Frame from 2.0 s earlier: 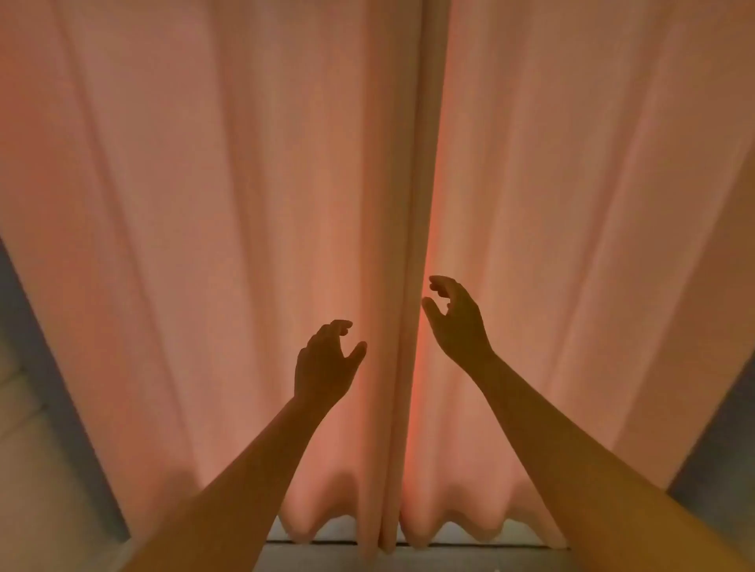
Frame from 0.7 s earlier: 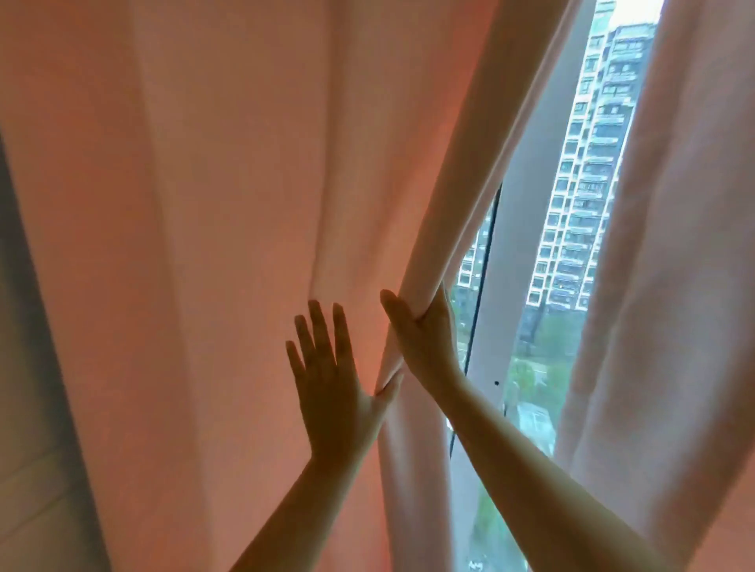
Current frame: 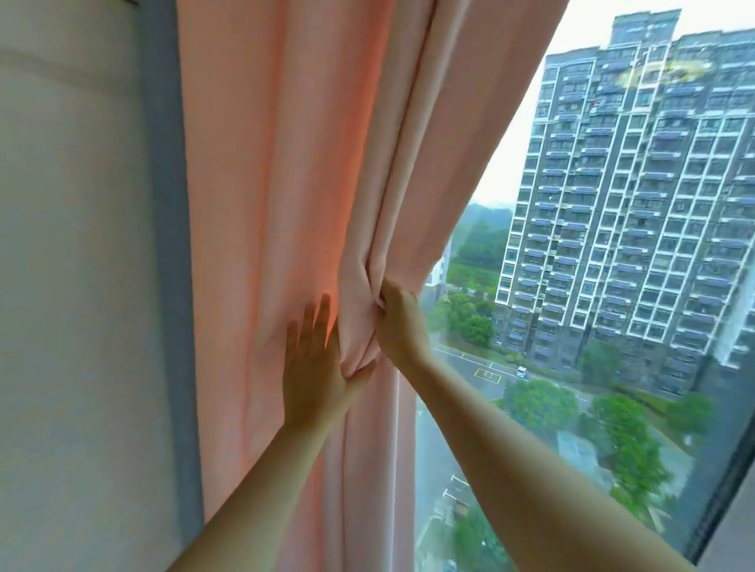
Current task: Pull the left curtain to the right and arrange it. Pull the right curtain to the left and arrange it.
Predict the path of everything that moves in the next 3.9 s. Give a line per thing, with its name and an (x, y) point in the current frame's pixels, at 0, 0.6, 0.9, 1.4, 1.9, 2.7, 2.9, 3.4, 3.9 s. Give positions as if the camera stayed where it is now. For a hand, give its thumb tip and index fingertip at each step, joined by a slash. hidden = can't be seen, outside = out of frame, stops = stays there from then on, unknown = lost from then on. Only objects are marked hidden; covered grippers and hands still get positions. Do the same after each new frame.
pink curtain with blue edge: (324, 271) (315, 257) (306, 240) (250, 189) (237, 190) (313, 299) (313, 299) hidden hidden
left hand: (372, 363)/(332, 306) (363, 303)/(301, 219) (332, 292)/(246, 213) (227, 266)/(185, 195) (201, 276)/(194, 230) (490, 423)/(501, 405) (617, 498)/(622, 475) outside unknown
right hand: (385, 307)/(364, 292) (372, 217)/(437, 166) (328, 194)/(403, 127) (259, 166)/(244, 114) (227, 200)/(216, 160) (557, 410)/(558, 383) (730, 536)/(727, 500) outside unknown

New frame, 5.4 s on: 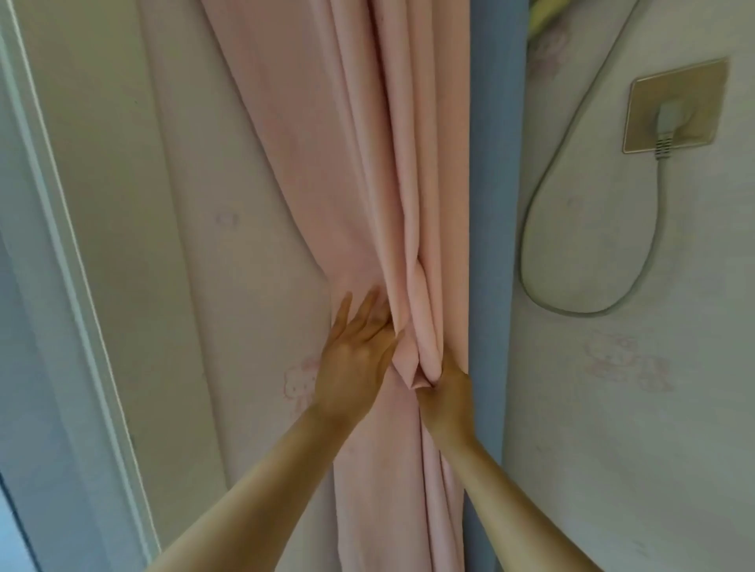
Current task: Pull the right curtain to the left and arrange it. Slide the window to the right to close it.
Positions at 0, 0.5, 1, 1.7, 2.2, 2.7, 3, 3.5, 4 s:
pink curtain with blue edge: (407, 271) (372, 231) (384, 161) (457, 202) (445, 252) (270, 518) stops
left hand: (389, 332)/(392, 322) (375, 216)/(290, 121) (372, 78)/(368, 65) (467, 164)/(466, 130) (393, 293)/(403, 259) (72, 559)/(121, 525) outside outside (15, 337)/(41, 323)
right hand: (417, 375)/(418, 344) (343, 298)/(404, 242) (380, 219)/(391, 188) (480, 243)/(489, 214) (448, 316)/(493, 255) (202, 473)/(209, 416) outside outside outside/(51, 368)

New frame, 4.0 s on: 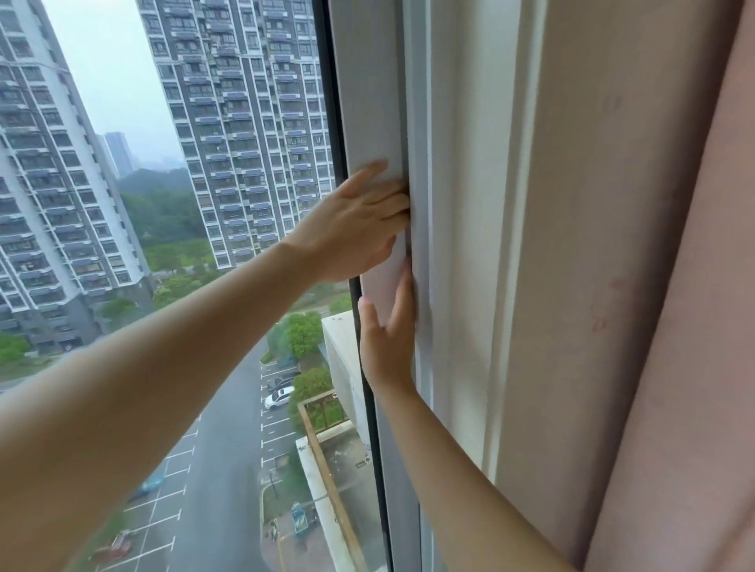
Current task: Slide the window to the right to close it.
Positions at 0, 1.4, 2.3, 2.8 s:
white-framed sliding window pane: (206, 271) outside outside outside
left hand: (392, 230)/(398, 221) outside/(7, 296) outside outside
right hand: (364, 300)/(403, 261) outside/(24, 355) outside outside

